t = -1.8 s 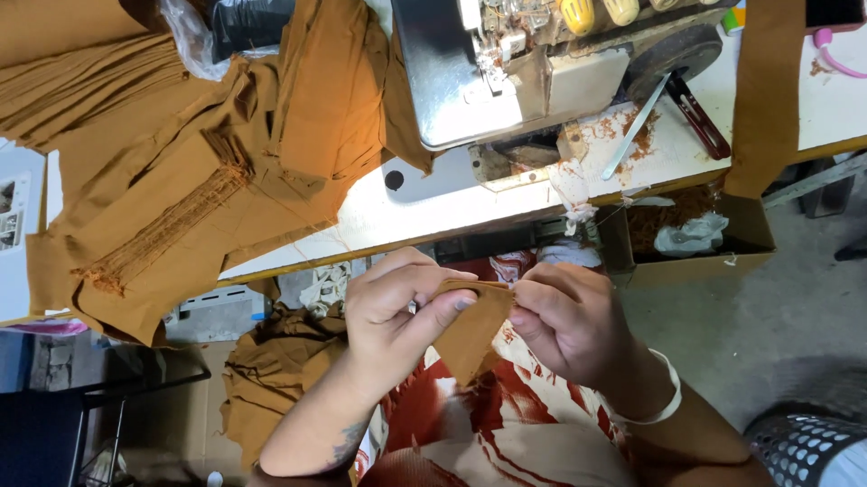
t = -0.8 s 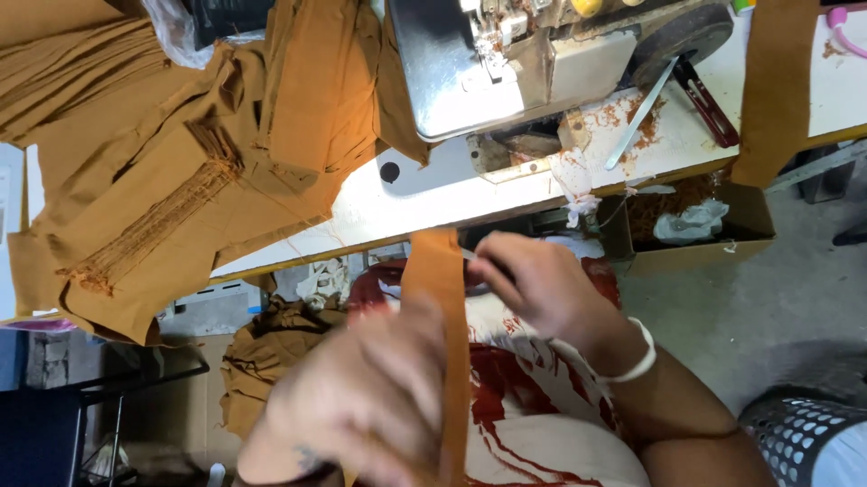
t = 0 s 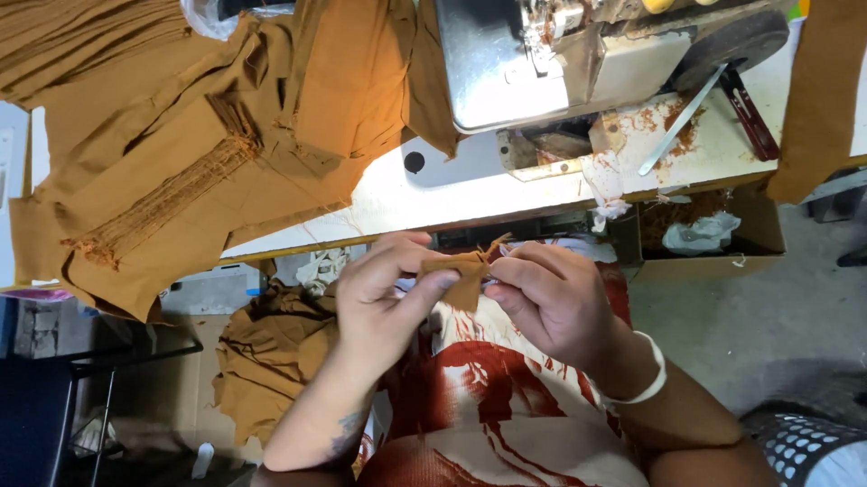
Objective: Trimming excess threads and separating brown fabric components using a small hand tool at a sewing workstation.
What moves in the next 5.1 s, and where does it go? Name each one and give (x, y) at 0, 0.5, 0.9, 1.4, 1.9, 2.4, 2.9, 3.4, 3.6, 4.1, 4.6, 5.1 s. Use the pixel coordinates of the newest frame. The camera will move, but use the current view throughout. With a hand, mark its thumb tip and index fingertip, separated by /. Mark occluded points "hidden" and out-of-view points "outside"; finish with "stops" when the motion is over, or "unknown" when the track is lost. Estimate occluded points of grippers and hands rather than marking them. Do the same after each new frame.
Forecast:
brown fabric strip: (461, 277) (452, 297) (410, 295) (331, 248) (368, 256) (384, 277) (343, 293) (246, 244) (127, 181) (87, 170) (131, 164) (145, 180)
small screwdriver with orange and black handle: hidden hidden (447, 270) (396, 227) (416, 240) (452, 264) (417, 264) (236, 107) (202, 14) (203, 66) (213, 115) (206, 131)
left hand: (454, 277)/(443, 275) (454, 268)/(439, 283) (411, 261)/(405, 278) (330, 268)/(304, 208) (324, 248)/(348, 225) (357, 241)/(374, 248) (314, 248)/(323, 256) (316, 319)/(319, 305) (158, 287)/(158, 289) (23, 241)/outside (69, 216)/(76, 203) (72, 225)/(45, 186)
right hand: (493, 289)/(488, 280) (481, 283)/(477, 283) (457, 274)/(467, 273) (393, 236)/(373, 210) (408, 248)/(403, 229) (399, 269)/(405, 265) (383, 278)/(396, 259) (196, 180)/(209, 171) (167, 70)/(162, 60) (191, 102)/(182, 75) (232, 128)/(207, 118) (224, 143)/(183, 93)

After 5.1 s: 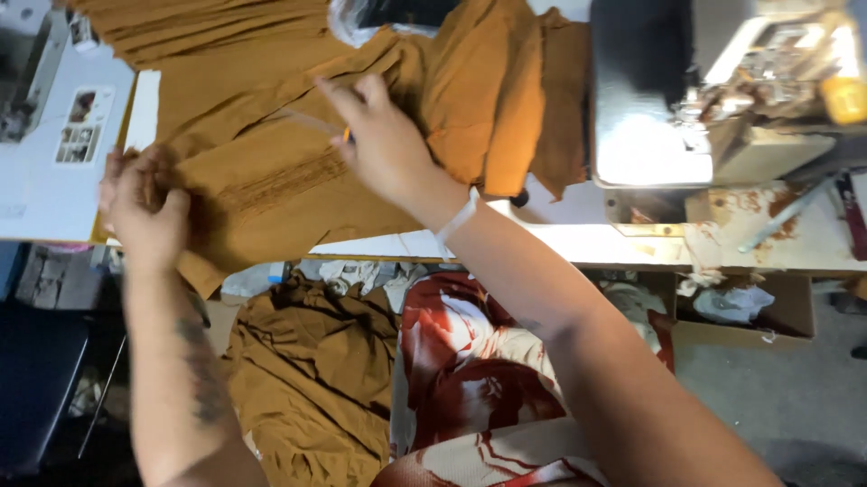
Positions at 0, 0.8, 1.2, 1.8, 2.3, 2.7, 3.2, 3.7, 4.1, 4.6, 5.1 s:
brown fabric strip: (513, 111) (592, 201) (567, 387) (569, 415) (568, 379) (561, 372) (605, 332) (530, 337) (534, 322) (513, 356) (504, 361)
small screwdriver with orange and black handle: (336, 131) (721, 336) (710, 394) (665, 419) (622, 380) (609, 356) (631, 365) (602, 309) (577, 341) (553, 334) (539, 333)
left hand: (176, 196)/(162, 154) (602, 202)/(613, 183) (593, 337)/(609, 320) (603, 421)/(606, 406) (560, 339)/(558, 336) (556, 321)/(551, 327) (631, 312)/(650, 306) outside (509, 337)/(520, 323) (506, 313)/(506, 315) (508, 297)/(503, 316)
right hand: (346, 145)/(328, 93) (731, 363)/(712, 348) (717, 420)/(704, 373) (660, 444)/(663, 395) (613, 392)/(619, 358) (604, 371)/(602, 337) (634, 375)/(626, 354) (608, 320)/(596, 307) (577, 352)/(576, 326) (555, 348)/(553, 325) (532, 341)/(537, 314)

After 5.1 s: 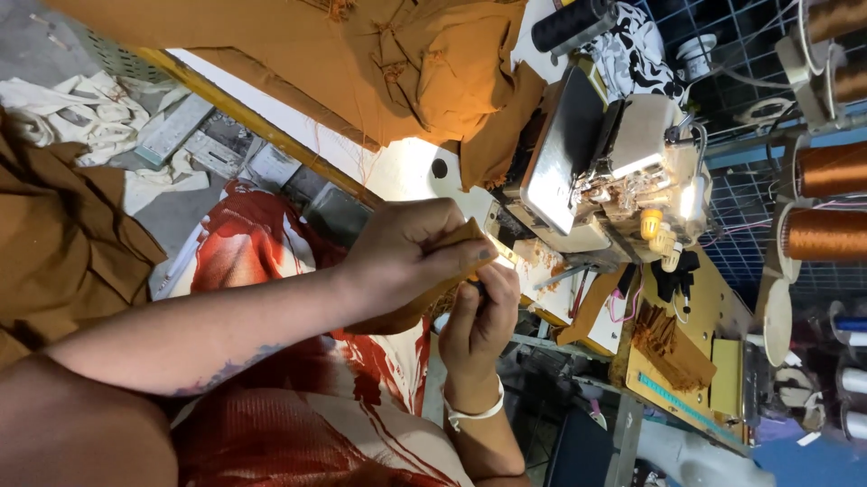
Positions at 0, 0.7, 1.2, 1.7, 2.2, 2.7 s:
brown fabric strip: (420, 300) (408, 258) outside outside outside outside
small screwdriver with orange and black handle: (474, 284) (513, 223) outside outside outside (421, 289)
left hand: (477, 240)/(456, 256) (412, 219)/(427, 180) outside outside outside (429, 64)/(410, 45)
right hand: (469, 288)/(475, 267) (437, 201)/(461, 189) outside outside outside (416, 279)/(399, 255)

